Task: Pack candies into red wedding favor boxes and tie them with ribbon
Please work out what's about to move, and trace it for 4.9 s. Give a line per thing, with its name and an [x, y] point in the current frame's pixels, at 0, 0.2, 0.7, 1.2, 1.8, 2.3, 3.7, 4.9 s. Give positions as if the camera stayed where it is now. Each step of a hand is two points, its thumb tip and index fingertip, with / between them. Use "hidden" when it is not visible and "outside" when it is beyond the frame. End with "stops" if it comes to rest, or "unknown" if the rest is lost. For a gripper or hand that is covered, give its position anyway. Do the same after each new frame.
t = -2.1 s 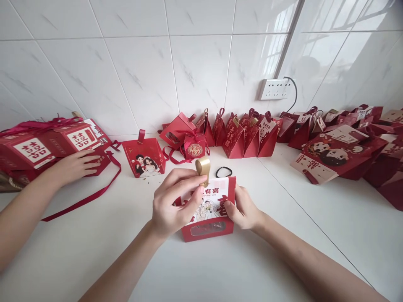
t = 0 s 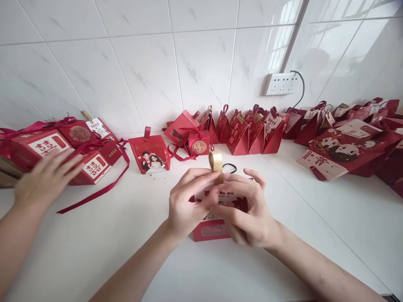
red favor box with gold ribbon handle: [216, 212] [218, 215] [223, 217] [222, 220] [221, 213] [223, 210] [237, 186] [247, 180]
left hand: [214, 185]/[224, 175] [215, 186]/[224, 175] [216, 190]/[223, 177] [215, 189]/[225, 177] [213, 183]/[222, 176] [212, 186]/[224, 177] [241, 223]/[228, 182] [225, 201]/[217, 171]
right hand: [233, 204]/[215, 211] [236, 204]/[224, 204] [232, 191]/[224, 189] [230, 189]/[225, 188] [230, 185]/[226, 184] [233, 189]/[238, 181] [252, 169]/[246, 175] [254, 157]/[246, 158]

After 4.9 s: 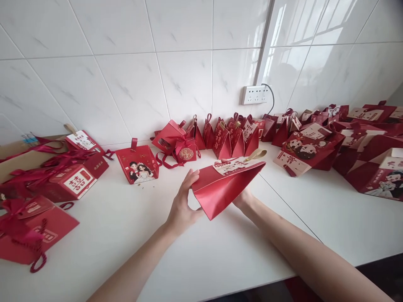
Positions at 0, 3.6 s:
left hand: [209, 204]/[198, 177] outside

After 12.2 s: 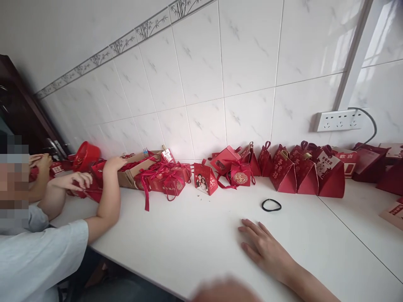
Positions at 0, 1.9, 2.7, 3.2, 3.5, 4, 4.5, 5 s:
right hand: [242, 242]/[238, 233] [249, 231]/[241, 229] [248, 230]/[242, 230] [248, 231]/[242, 230] [248, 231]/[243, 231] [248, 232]/[243, 231] [248, 233]/[243, 233] [248, 237]/[245, 232]

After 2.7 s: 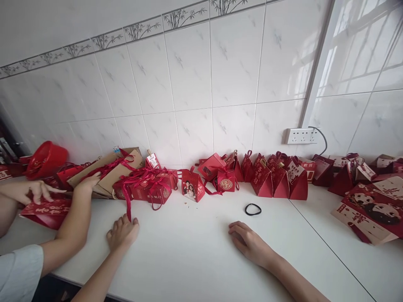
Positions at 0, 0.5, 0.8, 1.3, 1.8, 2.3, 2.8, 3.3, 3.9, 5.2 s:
red and white candy packet: hidden hidden hidden hidden hidden hidden hidden hidden [107, 213] [255, 201]
left hand: [132, 218]/[125, 216] [133, 219]/[125, 216] [133, 219]/[125, 216] [132, 220]/[126, 217] [133, 221]/[127, 218] [134, 223]/[128, 219] [134, 223]/[127, 219] [132, 221]/[125, 218] [128, 219]/[113, 218] [263, 216]/[253, 186]
right hand: [234, 237]/[229, 236] [235, 237]/[229, 237] [235, 237]/[230, 237] [235, 238]/[230, 238] [235, 239]/[230, 239] [235, 243]/[232, 238] [235, 243]/[232, 237] [235, 238]/[229, 238] [236, 240]/[231, 236] [263, 208]/[256, 210]

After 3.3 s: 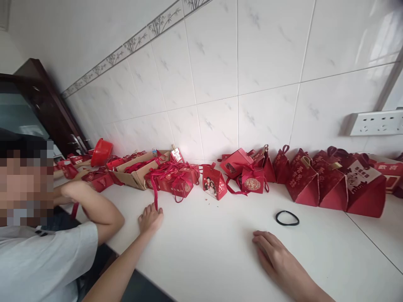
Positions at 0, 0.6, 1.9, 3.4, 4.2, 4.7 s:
red and white candy packet: hidden [139, 199] [289, 212] [293, 235] [296, 241] [294, 241]
left hand: [158, 208]/[153, 204] [155, 206]/[145, 203] [300, 234]/[287, 196] [289, 232]/[292, 243] [294, 238]/[292, 249] [293, 239]/[295, 247]
right hand: [259, 247]/[252, 244] [260, 249]/[254, 243] [301, 226]/[289, 225] [302, 234]/[295, 245] [301, 239]/[296, 251] [301, 241]/[296, 250]

